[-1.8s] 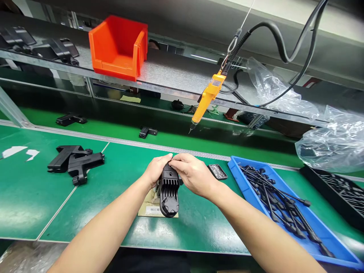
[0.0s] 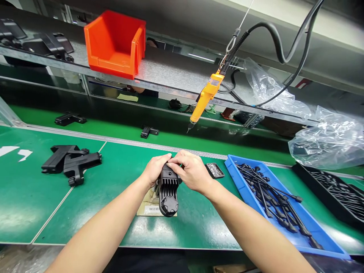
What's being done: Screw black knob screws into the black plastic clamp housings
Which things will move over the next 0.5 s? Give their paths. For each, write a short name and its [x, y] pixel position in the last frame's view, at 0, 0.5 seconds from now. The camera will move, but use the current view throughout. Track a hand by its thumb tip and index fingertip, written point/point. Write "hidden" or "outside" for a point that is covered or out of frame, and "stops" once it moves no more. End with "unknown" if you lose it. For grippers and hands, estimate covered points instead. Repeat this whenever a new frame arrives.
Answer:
right hand: [170, 162]/[168, 165] [183, 141]/[183, 137]

